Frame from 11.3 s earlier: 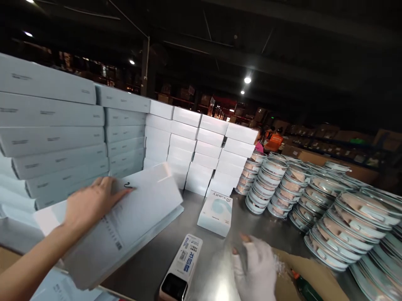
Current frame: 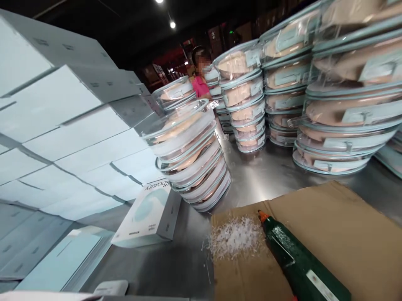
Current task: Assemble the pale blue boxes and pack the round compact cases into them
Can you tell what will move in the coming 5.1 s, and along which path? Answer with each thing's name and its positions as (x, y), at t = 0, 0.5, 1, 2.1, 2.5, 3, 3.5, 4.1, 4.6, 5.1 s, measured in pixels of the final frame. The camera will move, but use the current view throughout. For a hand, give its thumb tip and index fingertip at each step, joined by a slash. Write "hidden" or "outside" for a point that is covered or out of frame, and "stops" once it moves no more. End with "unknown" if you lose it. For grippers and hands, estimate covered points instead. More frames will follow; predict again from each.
green hot glue gun: (301, 266) (301, 266) (301, 262) (310, 280) (319, 293) outside outside outside outside outside

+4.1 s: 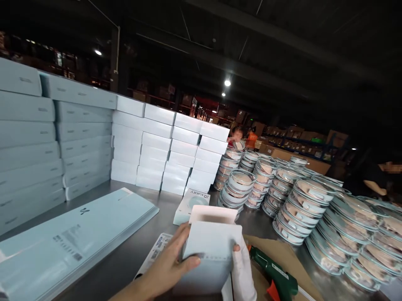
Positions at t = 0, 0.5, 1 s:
pale blue box: (210, 251) (205, 257) (199, 262)
translucent glue stick: (306, 294) (306, 294) outside
left hand: (200, 252)/(203, 227) (194, 244)/(200, 238) (185, 260)/(195, 237)
right hand: (232, 242)/(229, 227) (277, 283)/(282, 275) (286, 282)/outside

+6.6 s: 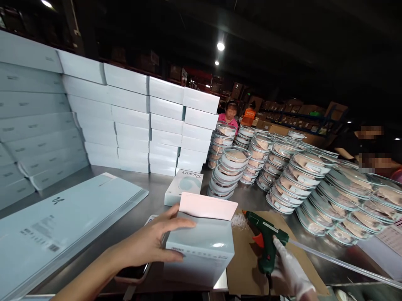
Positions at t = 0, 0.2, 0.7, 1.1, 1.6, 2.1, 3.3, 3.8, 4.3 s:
pale blue box: (201, 241) (202, 241) (196, 242) (189, 227) (188, 173) (186, 177) stops
pale blue box: (63, 219) (63, 219) (63, 219) (63, 219) (63, 219) (32, 217) (214, 231) (205, 246) (193, 291)
translucent glue stick: (333, 261) (308, 274) (308, 274) (308, 274) (308, 274) (308, 274) (308, 274) (308, 274) (335, 300)
left hand: (177, 258)/(193, 228) (176, 257)/(192, 226) (181, 252)/(191, 233) (176, 212)/(183, 202) (97, 187)/(91, 180) (61, 175)/(39, 173) (194, 240)/(197, 188) (186, 243)/(194, 212) (182, 285)/(190, 256)
right hand: (272, 234)/(272, 241) (258, 237)/(266, 216) (219, 259)/(215, 234) (248, 264)/(257, 217) (189, 194)/(191, 175) (206, 227)/(207, 215) (240, 234)/(250, 198) (268, 234)/(278, 207) (270, 241)/(266, 244)

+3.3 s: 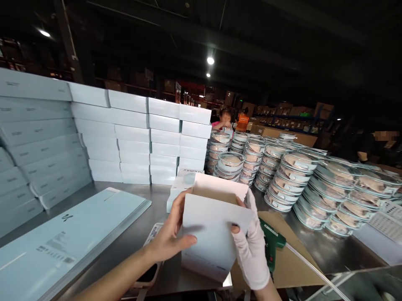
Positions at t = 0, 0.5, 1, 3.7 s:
pale blue box: (214, 227) (207, 242) (199, 286) (193, 283)
translucent glue stick: (315, 270) (315, 270) (331, 285) hidden
left hand: (196, 232)/(196, 191) (190, 237)/(195, 211) (188, 276)/(194, 252) (175, 300)/(179, 259)
right hand: (235, 224)/(242, 195) (258, 223)/(267, 201) (269, 237)/(266, 240) unknown

